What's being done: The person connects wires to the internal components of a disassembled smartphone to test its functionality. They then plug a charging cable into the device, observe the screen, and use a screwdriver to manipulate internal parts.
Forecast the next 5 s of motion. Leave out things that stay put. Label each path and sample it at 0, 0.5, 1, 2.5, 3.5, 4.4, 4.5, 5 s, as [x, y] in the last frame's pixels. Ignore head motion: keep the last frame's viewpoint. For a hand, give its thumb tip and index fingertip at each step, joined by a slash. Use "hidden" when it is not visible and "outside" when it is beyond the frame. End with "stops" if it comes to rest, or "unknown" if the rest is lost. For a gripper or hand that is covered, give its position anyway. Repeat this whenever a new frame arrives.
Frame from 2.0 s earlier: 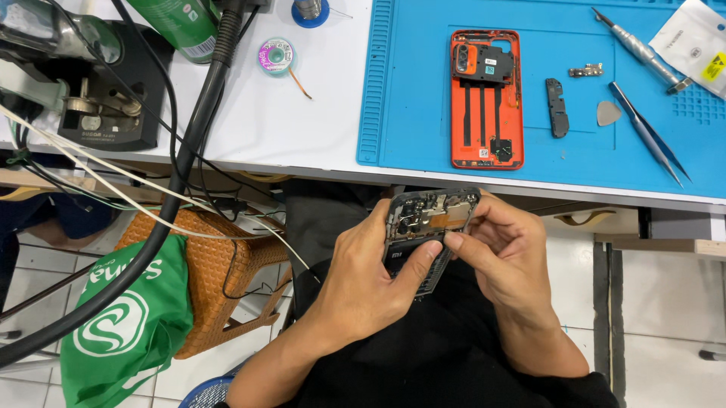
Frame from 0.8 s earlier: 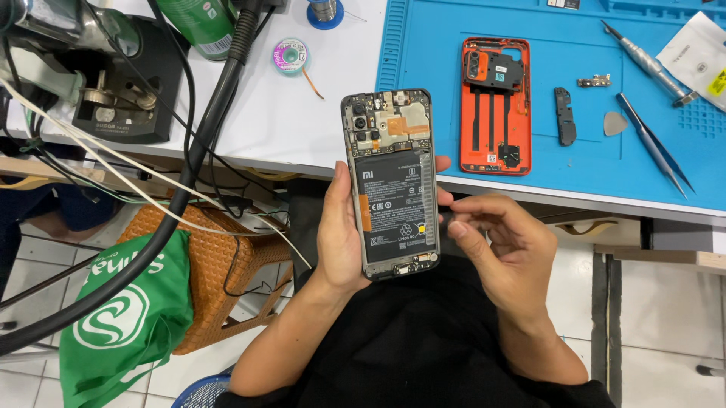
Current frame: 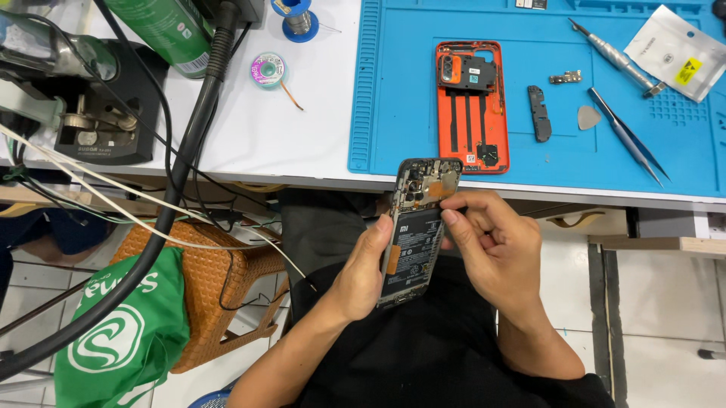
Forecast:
opened smartphone with exposed battery: [415, 233] [416, 233] [409, 235] [419, 56] [438, 63] [407, 67] [407, 67] [420, 72]
black plastic speaker cover: [539, 113] [539, 113] [539, 113] [530, 91] [494, 139] [460, 143] [459, 143] [466, 157]
left hand: [391, 226]/[439, 221] [399, 232]/[442, 217] [387, 226]/[431, 216] [364, 45]/[439, 13] [392, 71]/[463, 25] [356, 84]/[428, 25] [353, 85]/[427, 30] [354, 85]/[454, 35]
right hand: [444, 218]/[440, 212] [448, 219]/[443, 214] [442, 223]/[434, 213] [525, 121]/[560, 47] [502, 138]/[523, 126] [458, 144]/[490, 97] [456, 146]/[518, 78] [495, 136]/[487, 163]

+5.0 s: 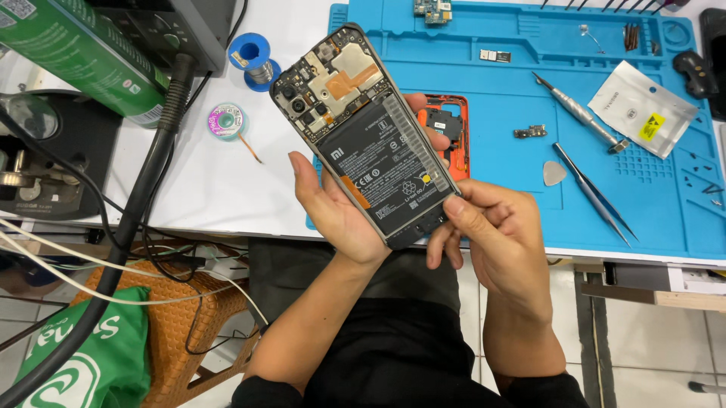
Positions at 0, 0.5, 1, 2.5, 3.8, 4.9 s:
opened smartphone with exposed battery: [369, 142] [437, 101] [451, 127] [382, 122] [373, 126] [406, 159]
black plastic speaker cover: [421, 226] [461, 201] [468, 222] [387, 201] [376, 205] [390, 247]
silver precision screwdriver: [580, 112] [580, 112] [580, 112] [570, 128] [483, 223] [481, 226]
left hand: [296, 158]/[402, 106] [449, 213]/[445, 185] [454, 239]/[443, 231] [388, 170]/[359, 124] [379, 173]/[347, 124] [409, 219]/[408, 218]
right hand: [448, 206]/[444, 231] [497, 190]/[467, 194] [478, 225]/[472, 206] [573, 146]/[576, 130] [488, 237]/[461, 209] [480, 238]/[455, 228]

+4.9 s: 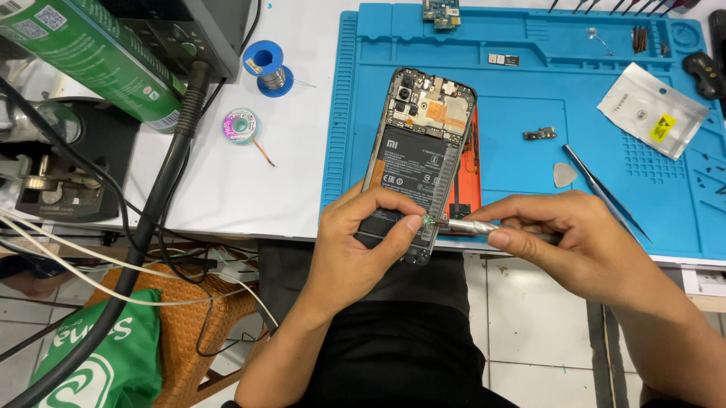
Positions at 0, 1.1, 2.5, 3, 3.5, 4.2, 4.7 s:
opened smartphone with exposed battery: [416, 164] [391, 156] [359, 125] stops
black plastic speaker cover: [402, 250] [385, 239] [376, 198] stops
silver precision screwdriver: [490, 229] [476, 213] [441, 215] [444, 219] [443, 217] [443, 214] [448, 217]
left hand: [419, 223]/[418, 221] [394, 204]/[394, 204] [371, 208]/[376, 143] [368, 208]/[372, 142] stops
right hand: [490, 241]/[464, 232] [479, 226]/[458, 214] [472, 227]/[456, 229] [452, 243]/[469, 223] [456, 234]/[461, 215] [433, 221]/[485, 234] [423, 255]/[438, 197]

